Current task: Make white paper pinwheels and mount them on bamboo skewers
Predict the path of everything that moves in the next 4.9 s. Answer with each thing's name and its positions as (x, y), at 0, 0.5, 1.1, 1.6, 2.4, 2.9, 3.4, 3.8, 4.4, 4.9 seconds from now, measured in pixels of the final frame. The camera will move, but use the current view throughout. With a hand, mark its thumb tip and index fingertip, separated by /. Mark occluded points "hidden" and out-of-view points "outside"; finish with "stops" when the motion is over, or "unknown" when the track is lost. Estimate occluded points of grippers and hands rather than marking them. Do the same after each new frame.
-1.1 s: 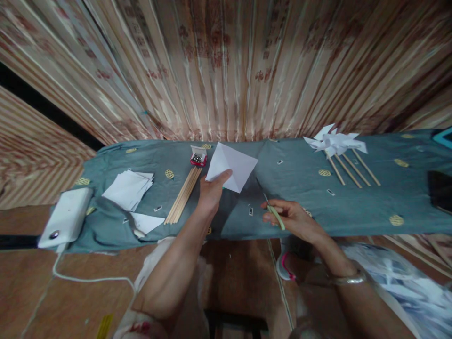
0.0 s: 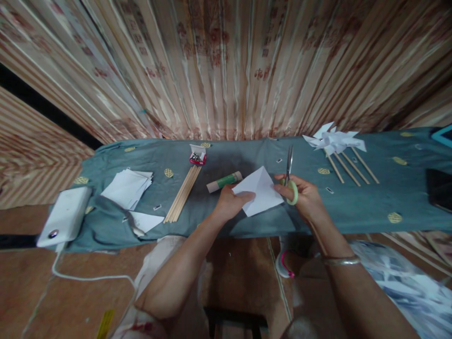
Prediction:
white paper square with diagonal slits: (258, 191) (258, 191) (255, 188) (258, 177) (235, 164) (238, 166) (238, 167) (238, 167) (238, 167) (241, 169)
green-handled scissors: (288, 178) (287, 180) (283, 182) (286, 178) (265, 205) stops
left hand: (256, 196)/(253, 192) (256, 195)/(255, 191) (252, 190)/(250, 188) (251, 179)/(253, 179) (232, 166)/(231, 167) (234, 168)/(234, 169) (234, 167)/(235, 169) (234, 168)/(235, 169) (233, 168)/(233, 169) (237, 168)/(238, 171)
right hand: (273, 186)/(275, 180) (272, 188)/(273, 183) (269, 191)/(271, 184) (269, 184)/(274, 179) (261, 213)/(254, 211) (257, 217)/(251, 215) stops

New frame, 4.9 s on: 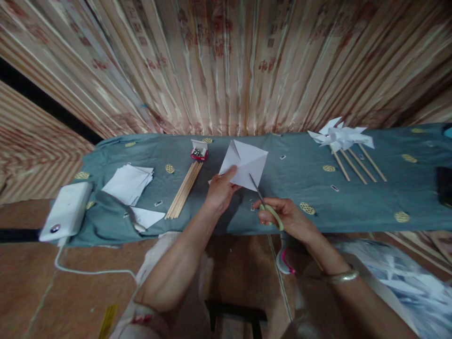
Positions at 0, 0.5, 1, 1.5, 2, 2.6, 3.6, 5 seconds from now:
white paper square with diagonal slits: (244, 165) (244, 165) (246, 167) (247, 167) (246, 167) (242, 164) (269, 188) (251, 163)
green-handled scissors: (265, 204) (264, 203) (265, 202) (265, 203) (264, 203) (291, 185) (305, 174) (272, 176)
left hand: (240, 165)/(240, 168) (240, 166)/(241, 168) (242, 168)/(243, 170) (245, 169)/(243, 172) (245, 168)/(243, 171) (239, 164)/(238, 167) (260, 190)/(257, 190) (248, 170)/(247, 172)
right hand: (256, 214)/(255, 212) (256, 214)/(254, 210) (256, 213)/(255, 210) (255, 214)/(255, 209) (255, 213)/(255, 209) (278, 191)/(277, 189) (287, 181)/(290, 177) (255, 180)/(261, 177)

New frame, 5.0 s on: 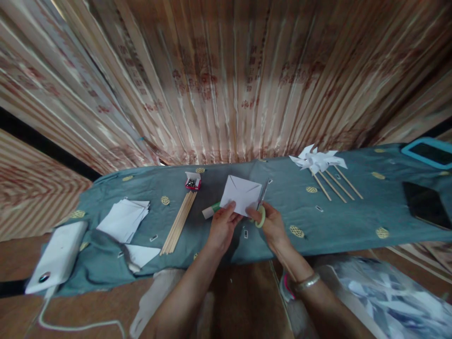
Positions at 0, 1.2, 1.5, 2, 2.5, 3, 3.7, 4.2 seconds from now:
white paper square with diagonal slits: (241, 195) (226, 191) (227, 192) (227, 192) (225, 192) (225, 192) (228, 193) (230, 195)
green-handled scissors: (261, 205) (246, 234) (247, 234) (246, 235) (246, 234) (245, 232) stops
right hand: (246, 211)/(251, 206) (239, 243)/(236, 241) (238, 243)/(236, 240) (237, 243)/(237, 241) (237, 246)/(239, 241) (237, 246)/(239, 241) (238, 243)/(239, 238) (239, 242)/(241, 238)

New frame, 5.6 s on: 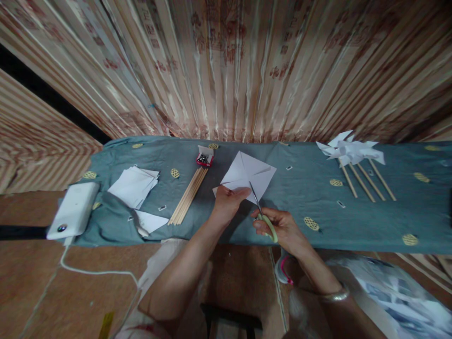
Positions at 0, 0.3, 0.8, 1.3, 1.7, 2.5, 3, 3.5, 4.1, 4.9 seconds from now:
white paper square with diagonal slits: (248, 176) (247, 175) (247, 175) (246, 175) (247, 176) (273, 208) stops
green-handled scissors: (262, 215) (262, 214) (262, 214) (262, 217) (282, 220) (299, 204) (296, 198) (302, 197) stops
glue bottle with green label: hidden hidden hidden hidden hidden (234, 185) (235, 185) (234, 183) (273, 201) (303, 200)
translucent white glue cap: (215, 191) (215, 191) (215, 191) (215, 191) (215, 191) (215, 191) hidden hidden (252, 218) (229, 194)
left hand: (254, 189)/(252, 189) (254, 189)/(251, 186) (255, 189)/(251, 188) (253, 188)/(248, 190) (254, 190)/(250, 185) (262, 212)/(264, 195) (229, 191)/(231, 179) (229, 192)/(230, 186) (265, 207)/(263, 210) (233, 199)/(234, 189)
right hand: (252, 225)/(252, 219) (251, 224)/(253, 220) (250, 225)/(253, 219) (251, 231)/(253, 223) (271, 230)/(273, 220) (298, 210)/(307, 204) (296, 204)/(306, 199) (304, 205)/(307, 199) (278, 210)/(273, 202) (303, 197)/(296, 200)

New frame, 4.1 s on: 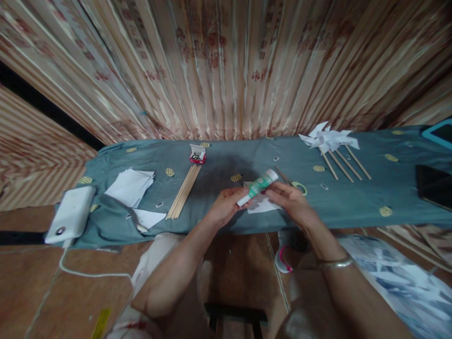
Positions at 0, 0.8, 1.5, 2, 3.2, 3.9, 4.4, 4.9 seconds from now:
glue bottle with green label: (260, 186) (286, 183) (296, 183) (292, 181) (276, 187) (275, 186) (272, 185) (277, 187)
translucent white glue cap: (242, 202) (223, 187) (224, 184) stops
left hand: (252, 189)/(252, 195) (226, 192)/(227, 183) (255, 204)/(256, 190) (266, 225)/(267, 202) stops
right hand: (265, 192)/(261, 188) (285, 179)/(281, 183) (281, 184)/(281, 187) (272, 187)/(277, 184) (260, 196)/(267, 198) (259, 196)/(267, 196) (258, 195)/(265, 198) (262, 197)/(268, 197)

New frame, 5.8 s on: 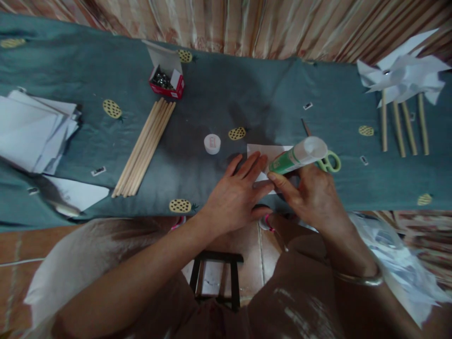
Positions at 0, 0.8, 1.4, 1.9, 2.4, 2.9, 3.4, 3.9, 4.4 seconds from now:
glue bottle with green label: (297, 156) (296, 157) (334, 155) (376, 143) (339, 142) (324, 141) (322, 143) (318, 145) (298, 149)
translucent white glue cap: (212, 143) (212, 143) (212, 143) (221, 143) (232, 143) (254, 141) (258, 145) (257, 147) (253, 154)
left hand: (269, 212)/(273, 185) (269, 212)/(272, 187) (271, 213)/(279, 182) (241, 162)/(246, 134) (238, 150)/(236, 130) (261, 148)/(253, 128) (266, 156)/(259, 133) (267, 158)/(259, 134) (261, 166)/(255, 142)
right hand: (271, 174)/(277, 174) (269, 173)/(276, 169) (290, 167)/(295, 166) (365, 135)/(351, 144) (336, 139)/(321, 142) (326, 138)/(311, 139) (319, 144)/(308, 141) (316, 146)/(302, 145) (296, 151)/(280, 151)

